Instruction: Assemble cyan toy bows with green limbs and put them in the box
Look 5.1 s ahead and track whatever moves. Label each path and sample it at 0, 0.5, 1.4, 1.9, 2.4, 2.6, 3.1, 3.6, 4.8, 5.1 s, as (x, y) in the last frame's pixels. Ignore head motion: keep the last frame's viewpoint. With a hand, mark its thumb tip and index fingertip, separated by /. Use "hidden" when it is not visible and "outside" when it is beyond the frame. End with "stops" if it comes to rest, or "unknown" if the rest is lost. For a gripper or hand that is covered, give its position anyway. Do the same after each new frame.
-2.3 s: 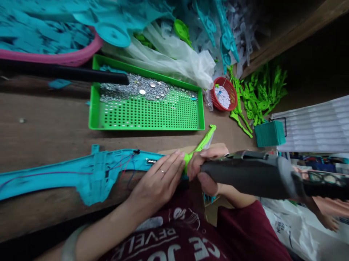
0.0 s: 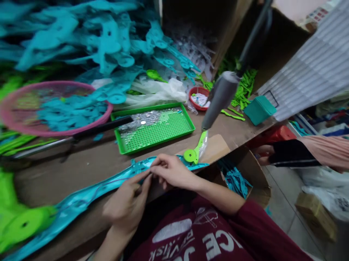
cyan toy bow with green limbs: (123, 180) (131, 176) (114, 182) (110, 184) (105, 187) (108, 186) (110, 185) (111, 184) (117, 178) (114, 181)
left hand: (147, 180)/(142, 196) (132, 167)/(129, 170) (146, 159)/(140, 160) (139, 180)/(141, 175) (145, 178)/(143, 171) (142, 180)/(143, 175) (143, 179)/(143, 172) (141, 179)/(147, 172) (144, 172)/(151, 173) (142, 169)/(151, 170)
right hand: (149, 171)/(151, 172) (166, 182)/(156, 172) (157, 175)/(151, 170) (153, 164)/(157, 167) (144, 165)/(139, 169) (144, 161)/(144, 164) (145, 162)/(143, 164) (154, 185)/(146, 176) (159, 162)/(158, 166) (159, 159)/(158, 164)

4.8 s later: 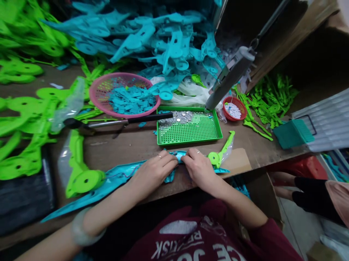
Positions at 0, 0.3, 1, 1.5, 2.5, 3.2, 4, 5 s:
left hand: (173, 166)/(177, 168) (172, 162)/(177, 165) (173, 161)/(175, 165) (174, 157)/(175, 163) (176, 159)/(179, 160) (175, 158)/(177, 161) (180, 155)/(177, 159) (174, 160)/(174, 163)
right hand: (185, 160)/(183, 163) (185, 157)/(183, 162) (185, 159)/(185, 163) (173, 180)/(178, 165) (191, 163)/(189, 166) (189, 169)/(184, 166) (191, 163)/(190, 166) (193, 163)/(188, 160)

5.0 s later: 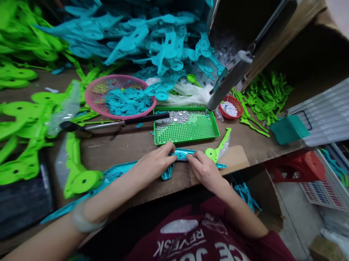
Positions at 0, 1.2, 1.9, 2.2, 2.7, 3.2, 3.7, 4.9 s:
left hand: (172, 159)/(173, 163) (174, 159)/(179, 157) (171, 153)/(173, 158) (172, 152)/(176, 155) (173, 152)/(174, 156) (191, 166)/(192, 160) (186, 161)/(193, 159) (186, 160)/(191, 158)
right hand: (191, 162)/(186, 159) (193, 163)/(187, 161) (194, 160)/(190, 160) (200, 158)/(194, 159) (199, 156)/(195, 159) (198, 152)/(196, 156) (196, 149)/(197, 153) (199, 152)/(199, 156)

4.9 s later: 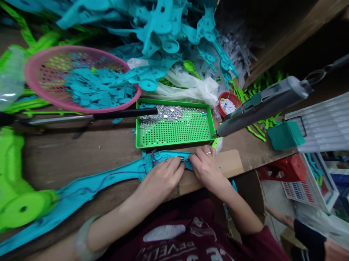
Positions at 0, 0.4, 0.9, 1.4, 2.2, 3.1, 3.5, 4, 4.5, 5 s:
cyan toy bow with green limbs: (131, 170) (131, 170) (133, 170) (132, 170) (126, 174) (129, 171) (125, 173) (125, 176) (128, 174) (131, 171)
left hand: (175, 168)/(182, 165) (175, 166)/(181, 167) (175, 167)/(181, 167) (179, 169)/(183, 168) (179, 167)/(180, 168) (163, 165)/(172, 165) (161, 167)/(173, 164) (161, 167)/(173, 164) (160, 167)/(173, 165) (177, 167)/(174, 165)
right hand: (191, 158)/(192, 162) (193, 161)/(189, 161) (192, 160)/(188, 161) (190, 161)/(190, 165) (191, 167)/(188, 168) (191, 161)/(191, 166) (190, 161)/(190, 164) (192, 158)/(193, 164) (194, 165)/(190, 164) (195, 162)/(192, 165)

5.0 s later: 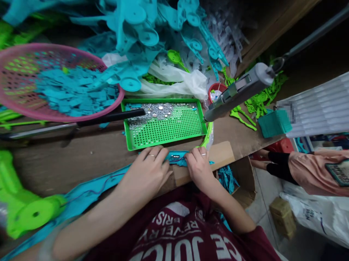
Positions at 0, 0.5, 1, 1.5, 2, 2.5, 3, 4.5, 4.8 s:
cyan toy bow with green limbs: (127, 173) (131, 171) (130, 171) (131, 170) (132, 169) (132, 169) (131, 169) (132, 169) (134, 167)
left hand: (170, 165)/(168, 163) (175, 168)/(180, 160) (174, 168)/(180, 160) (174, 167)/(180, 160) (173, 167)/(180, 160) (173, 167)/(179, 160) (172, 167)/(179, 161) (173, 161)/(181, 158) (177, 159)/(181, 159)
right hand: (188, 157)/(185, 160) (185, 157)/(184, 160) (187, 163)/(181, 158) (186, 159)/(184, 164) (185, 155)/(184, 157) (182, 152)/(185, 156) (182, 155)/(186, 159) (187, 162)/(180, 158) (184, 167)/(180, 163)

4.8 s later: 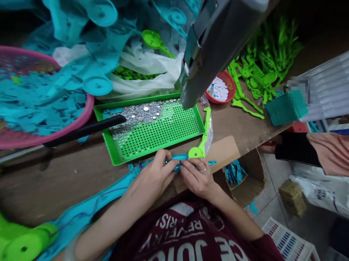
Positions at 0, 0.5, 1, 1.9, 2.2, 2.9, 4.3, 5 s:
cyan toy bow with green limbs: (123, 184) (124, 184) (123, 185) (123, 188) (128, 187) (132, 185) (123, 182) (113, 189)
left hand: (173, 168)/(177, 165) (172, 168)/(177, 166) (170, 175)/(179, 168) (179, 173)/(178, 170) (198, 170)/(194, 165) (185, 166)/(183, 173) (184, 162)/(188, 165) (149, 187)/(145, 181)
right hand: (183, 173)/(178, 170) (183, 177)/(177, 174) (184, 175)/(178, 173) (202, 158)/(199, 155) (199, 164)/(195, 154) (201, 165)/(198, 156) (202, 164)/(196, 157) (141, 162)/(147, 159)

